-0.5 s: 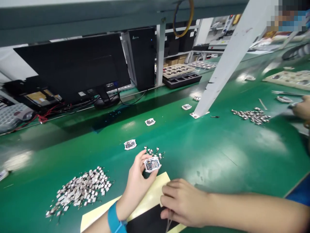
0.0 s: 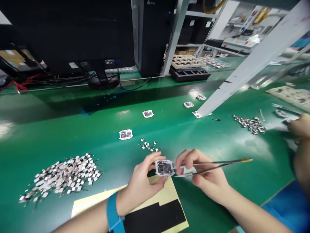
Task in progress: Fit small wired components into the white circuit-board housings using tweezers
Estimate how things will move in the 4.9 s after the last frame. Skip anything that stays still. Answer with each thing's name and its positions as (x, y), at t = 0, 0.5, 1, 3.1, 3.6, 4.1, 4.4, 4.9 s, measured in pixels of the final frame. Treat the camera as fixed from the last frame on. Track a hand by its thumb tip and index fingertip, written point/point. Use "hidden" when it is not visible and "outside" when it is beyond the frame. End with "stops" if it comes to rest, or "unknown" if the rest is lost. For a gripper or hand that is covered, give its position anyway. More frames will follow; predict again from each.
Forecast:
metal tweezers with yellow end: (213, 166) (200, 177) (201, 206) (195, 181) (204, 180) (208, 190) (206, 191) (205, 189)
white circuit-board housing: (164, 168) (161, 168) (162, 168) hidden (162, 176) (160, 173) stops
left hand: (164, 175)/(161, 154) (163, 175)/(162, 158) (161, 176)/(161, 177) unknown
right hand: (190, 176)/(187, 173) (175, 178)/(171, 177) (181, 197)/(173, 195) (186, 211)/(179, 187) (177, 187)/(179, 184) (184, 194)/(181, 192) (183, 190)/(177, 192) (180, 188)/(176, 190)

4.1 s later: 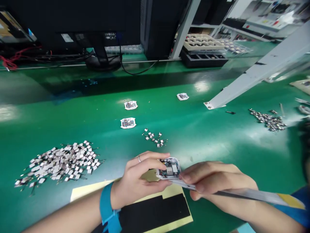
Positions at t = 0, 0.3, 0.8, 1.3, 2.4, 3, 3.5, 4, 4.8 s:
metal tweezers with yellow end: (232, 194) (230, 195) (228, 193) (229, 192) (228, 190) (226, 187) (222, 183) (221, 182) (264, 164)
white circuit-board housing: (169, 168) (169, 168) (169, 167) (170, 171) (171, 169) (170, 169) (169, 170) (169, 170) (140, 163)
left hand: (172, 185)/(167, 170) (171, 184)/(167, 173) (171, 183)/(167, 174) (174, 184)/(166, 173) (170, 186)/(165, 168) (168, 183)/(164, 169) (168, 184)/(163, 170) (168, 183)/(163, 171) (134, 154)/(129, 153)
right hand: (195, 192)/(197, 195) (195, 189)/(190, 193) (192, 187)/(190, 190) (190, 186)/(190, 189) (189, 185)/(191, 191) (189, 184)/(190, 188) (187, 185)/(190, 187) (186, 183)/(189, 185) (210, 158)/(222, 157)

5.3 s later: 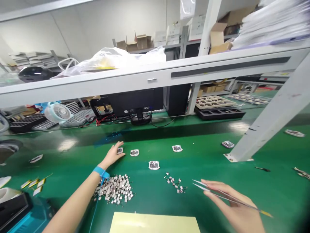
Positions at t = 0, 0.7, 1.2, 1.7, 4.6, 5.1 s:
metal tweezers with yellow end: (232, 198) (211, 207) (208, 219) (211, 224) (217, 230) (213, 228)
white circuit-board housing: (135, 153) (175, 205) (178, 208) (179, 208) hidden hidden
left hand: (127, 154)/(126, 144) (176, 212)/(177, 189) (181, 219)/(180, 195) (181, 219)/(173, 215) unknown
right hand: (205, 192)/(206, 189) (192, 210)/(193, 202) (190, 219)/(187, 214) (187, 223)/(187, 215) (198, 232)/(190, 227) unknown

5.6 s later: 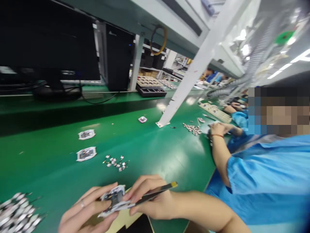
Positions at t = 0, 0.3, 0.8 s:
metal tweezers with yellow end: (144, 197) (151, 188) (149, 200)
white circuit-board housing: (113, 199) (120, 194) (118, 200)
left hand: (114, 212)/(111, 209) (121, 209)/(115, 205) (122, 213)/(116, 208)
right hand: (126, 222)/(130, 209) (133, 207)/(134, 202) (136, 209)/(130, 213)

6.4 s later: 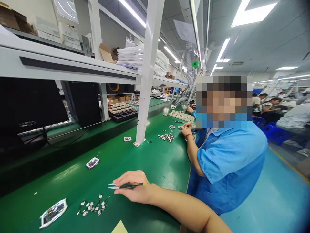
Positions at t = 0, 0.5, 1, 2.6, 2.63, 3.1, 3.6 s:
metal tweezers with yellow end: (128, 186) (131, 185) (133, 182) (129, 185) (129, 185) (98, 231) outside
white circuit-board housing: hidden outside outside (50, 213) (52, 211) outside hidden
right hand: (113, 196)/(117, 191) (115, 193)/(114, 191) (118, 187)/(116, 186) (110, 195)/(108, 193) (106, 197)/(105, 194) unknown

